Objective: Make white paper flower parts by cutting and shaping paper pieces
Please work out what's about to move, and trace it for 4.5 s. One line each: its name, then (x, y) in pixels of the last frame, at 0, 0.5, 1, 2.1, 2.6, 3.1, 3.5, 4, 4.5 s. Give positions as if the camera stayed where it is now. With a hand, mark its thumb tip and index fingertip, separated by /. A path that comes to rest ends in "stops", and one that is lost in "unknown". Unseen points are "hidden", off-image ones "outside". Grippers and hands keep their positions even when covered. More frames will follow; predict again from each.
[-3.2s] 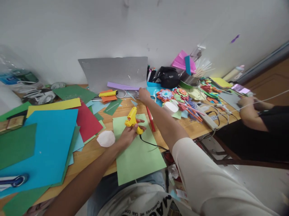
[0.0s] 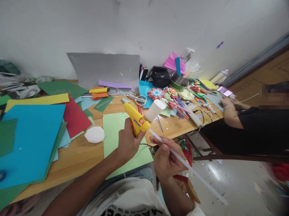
yellow hot glue gun: (137, 119) (141, 119) (144, 119) (167, 120) (170, 122) (169, 123) (169, 122) (172, 124) (182, 126)
long translucent glue stick: (186, 166) (188, 166) (191, 165) (203, 176) (214, 182) (214, 184) (213, 179) (218, 191) (235, 190)
left hand: (143, 129)/(135, 125) (144, 131)/(138, 124) (145, 132)/(140, 124) (162, 131)/(160, 126) (167, 132)/(164, 127) (166, 132)/(162, 130) (164, 131)/(162, 126) (170, 133)/(170, 129) (191, 141)/(180, 131)
right hand: (163, 145)/(162, 140) (162, 140)/(164, 138) (164, 140)/(167, 138) (183, 147)/(186, 146) (187, 147)/(190, 147) (186, 147)/(188, 147) (186, 146)/(189, 145) (190, 158)/(197, 153) (208, 160)/(219, 159)

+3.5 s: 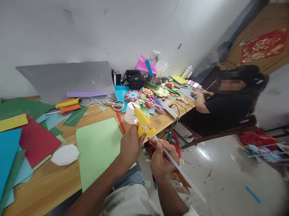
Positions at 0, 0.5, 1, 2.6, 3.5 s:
yellow hot glue gun: (143, 123) (145, 126) (153, 125) (140, 156) (153, 143)
long translucent glue stick: (179, 169) (183, 180) (198, 173) (212, 195) (192, 152)
left hand: (140, 133)/(138, 128) (144, 134)/(144, 131) (162, 137)/(153, 130) (161, 171)/(149, 160) (157, 151)/(155, 146)
right hand: (157, 144)/(159, 143) (161, 155)/(163, 149) (176, 152)/(182, 149) (198, 190)/(193, 182) (178, 145)/(174, 145)

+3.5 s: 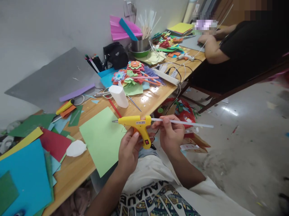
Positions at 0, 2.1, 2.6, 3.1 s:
yellow hot glue gun: (137, 124) (140, 120) (127, 119) (113, 118)
long translucent glue stick: (182, 122) (192, 155) (175, 158) (162, 103)
left hand: (140, 132)/(142, 126) (147, 129)/(144, 131) unknown
right hand: (165, 118)/(162, 120) (161, 135)/(162, 134) (158, 138)/(158, 134) (160, 99)/(158, 98)

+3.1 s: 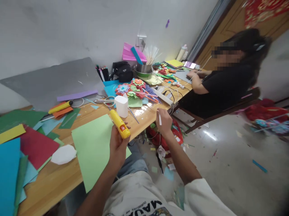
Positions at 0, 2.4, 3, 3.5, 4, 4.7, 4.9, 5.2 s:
yellow hot glue gun: (119, 124) hidden hidden (143, 124) (143, 125) (141, 123) (142, 125) (149, 123)
long translucent glue stick: (160, 118) (181, 143) (181, 141) (199, 149) (197, 146) (185, 137) (187, 137) (191, 157)
right hand: (159, 114)/(157, 113) (163, 132)/(156, 127) (164, 128)/(156, 127) (164, 132)/(161, 130) (170, 133)/(169, 133) (169, 131)/(167, 126) (166, 131)/(166, 129) (146, 131)/(148, 120)

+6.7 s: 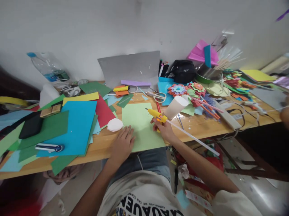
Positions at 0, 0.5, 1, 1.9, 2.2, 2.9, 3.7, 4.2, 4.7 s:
yellow hot glue gun: (156, 115) (155, 117) (157, 114) (208, 119) (188, 122) (141, 110) stops
long translucent glue stick: (192, 137) (188, 132) (190, 130) (253, 137) (250, 141) (167, 109) stops
round white paper cutout: (115, 125) (119, 122) (128, 114) (126, 113) (130, 121) (140, 129) (136, 127) stops
left hand: (133, 137)/(133, 129) (120, 127)/(119, 120) (126, 110)/(128, 110) (130, 113)/(127, 111) (128, 125)/(132, 121) (141, 134)/(141, 126) (139, 133)/(138, 125) stops
right hand: (154, 119)/(153, 123) (153, 120)/(151, 125) (155, 116)/(153, 121) (203, 124)/(205, 127) (181, 127)/(180, 127) (139, 113)/(140, 117) stops

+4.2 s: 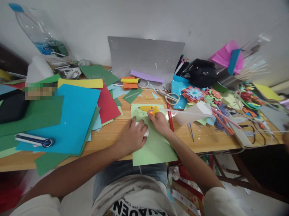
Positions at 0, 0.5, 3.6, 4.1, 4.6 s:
long translucent glue stick: (184, 113) (184, 113) hidden (187, 114) (185, 120)

